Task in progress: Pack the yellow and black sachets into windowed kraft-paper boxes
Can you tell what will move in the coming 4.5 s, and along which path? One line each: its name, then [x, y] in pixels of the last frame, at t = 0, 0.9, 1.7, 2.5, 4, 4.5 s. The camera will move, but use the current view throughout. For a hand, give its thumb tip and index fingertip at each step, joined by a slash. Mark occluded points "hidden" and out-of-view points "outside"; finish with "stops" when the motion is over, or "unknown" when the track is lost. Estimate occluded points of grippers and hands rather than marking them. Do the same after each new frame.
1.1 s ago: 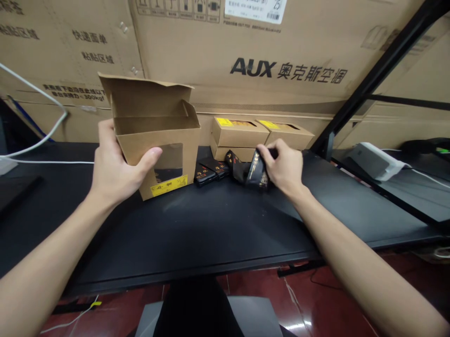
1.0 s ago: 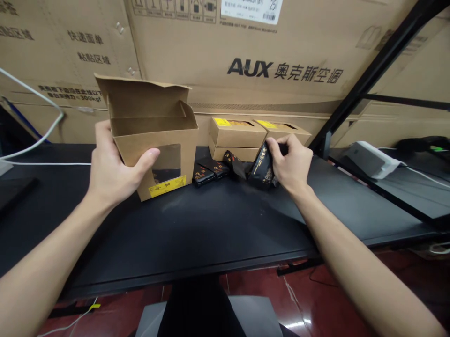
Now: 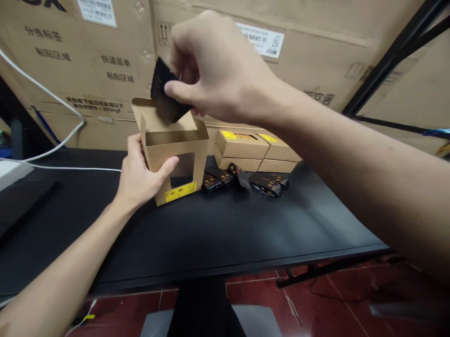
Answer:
open windowed kraft-paper box: [176, 157] [179, 162] [179, 160] [163, 153] hidden [158, 150]
black sachet: [168, 93] [157, 139] hidden [176, 178] hidden [173, 177]
black sachet: [239, 176] [239, 176] [239, 176] [248, 168] [252, 153] [240, 161]
left hand: [178, 158]/[152, 140] [180, 162]/[157, 140] [178, 160]/[154, 140] [167, 162]/[137, 132] unknown
right hand: [175, 84]/[180, 79] [169, 155]/[172, 151] [148, 152]/[164, 151] [255, 163]/[248, 162] [271, 146]/[267, 143] [251, 159]/[251, 159]

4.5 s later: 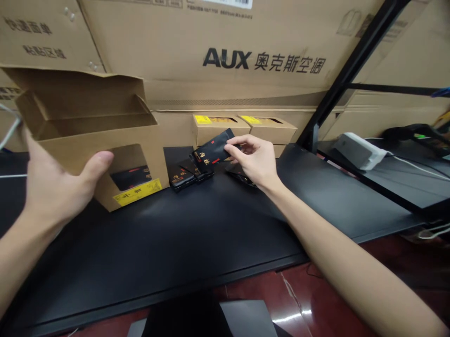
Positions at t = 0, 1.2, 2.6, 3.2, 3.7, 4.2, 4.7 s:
open windowed kraft-paper box: [102, 145] [118, 155] [121, 150] [114, 148] stops
black sachet: [214, 150] [90, 126] hidden hidden hidden hidden hidden
black sachet: [198, 170] [198, 170] [198, 170] [203, 168] [212, 139] [211, 142] [211, 138]
left hand: [114, 160]/[65, 120] [117, 157]/[86, 131] [118, 157]/[84, 131] [117, 161]/[82, 135] [114, 156]/[83, 130] stops
right hand: [223, 145]/[225, 146] [116, 126]/[105, 121] [191, 155]/[193, 155] [198, 172]/[199, 164] [220, 127]/[210, 141] [212, 138]/[213, 145] [208, 140]/[211, 143]

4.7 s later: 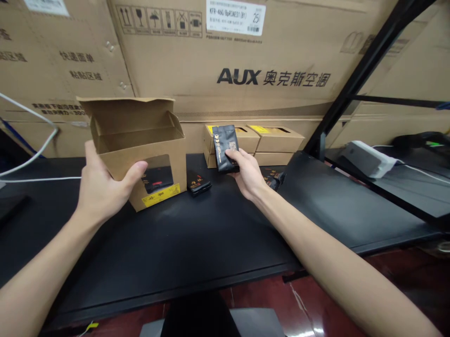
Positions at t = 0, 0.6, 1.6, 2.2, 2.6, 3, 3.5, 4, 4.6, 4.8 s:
open windowed kraft-paper box: [141, 155] [140, 155] [147, 157] [148, 159] [150, 161] [152, 162] [149, 160] [148, 157] [159, 153] [159, 153]
black sachet: [226, 148] [224, 148] [196, 118] [96, 111] [114, 147] [128, 178] hidden hidden hidden hidden
black sachet: [199, 184] [199, 184] [199, 184] [199, 184] [199, 184] [199, 184] [199, 184] [202, 182] [207, 174] [207, 172]
left hand: [144, 166]/[113, 141] [145, 168]/[114, 142] [148, 165]/[118, 142] [150, 163]/[123, 144] [150, 164]/[124, 143] [149, 164]/[125, 144] [150, 165]/[124, 143] [150, 164]/[120, 140] [164, 177]/[144, 150] [164, 177]/[143, 150]
right hand: [224, 150]/[225, 152] [222, 149]/[223, 150] [202, 132]/[212, 110] [143, 128]/[134, 112] [142, 135]/[143, 138] [116, 144]/[134, 164] [113, 116]/[128, 136] [191, 183]/[196, 182] [203, 182]/[203, 164] [204, 182]/[206, 160]

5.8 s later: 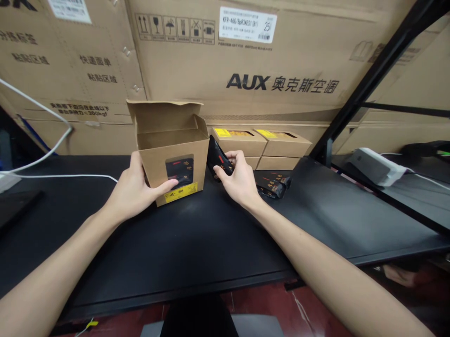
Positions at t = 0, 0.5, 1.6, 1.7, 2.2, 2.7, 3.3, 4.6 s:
open windowed kraft-paper box: [172, 154] [171, 154] [174, 156] [176, 156] [174, 163] [178, 163] [179, 160] [170, 157]
black sachet: [219, 159] [220, 157] [237, 141] [255, 122] [167, 130] [167, 154] hidden hidden
black sachet: [269, 186] [269, 186] [269, 186] [269, 186] [269, 186] [269, 186] [269, 186] [230, 157]
left hand: [176, 178]/[157, 152] [177, 178]/[154, 151] [177, 178]/[161, 157] [178, 178]/[162, 162] [178, 181]/[163, 161] [179, 181]/[160, 160] [178, 178]/[157, 160] [182, 185]/[170, 166]
right hand: [216, 167]/[224, 158] [218, 165]/[226, 156] [230, 147]/[243, 144] [238, 134]/[260, 117] [175, 131]/[172, 124] [181, 148]/[186, 155] [234, 134]/[238, 142] [231, 164]/[233, 159]

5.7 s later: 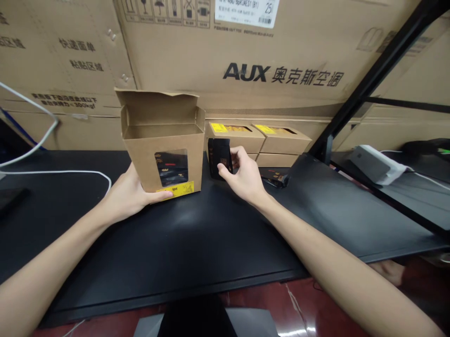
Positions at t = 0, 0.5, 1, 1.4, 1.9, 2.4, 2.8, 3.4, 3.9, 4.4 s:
black sachet: [220, 157] [218, 160] [216, 162] [216, 163] [217, 163] [223, 160] [221, 162] [219, 163] stops

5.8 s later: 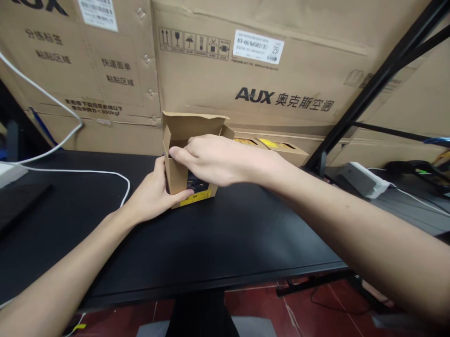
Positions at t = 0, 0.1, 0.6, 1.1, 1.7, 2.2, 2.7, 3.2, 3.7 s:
open windowed kraft-paper box: [193, 164] [193, 164] [193, 161] [189, 160] [185, 159] [187, 159] [187, 159] [188, 159] [191, 159]
black sachet: [280, 188] [280, 188] [280, 188] [243, 183] [242, 175] [243, 175] [243, 175] [238, 174] [239, 169]
right hand: [173, 155]/[188, 173] [175, 157]/[190, 175] [233, 146]/[229, 147] [247, 194]/[247, 178] [235, 170]/[240, 174] [235, 169]/[241, 173] [233, 172]/[239, 169] [232, 184]/[234, 166] [229, 179]/[231, 170]

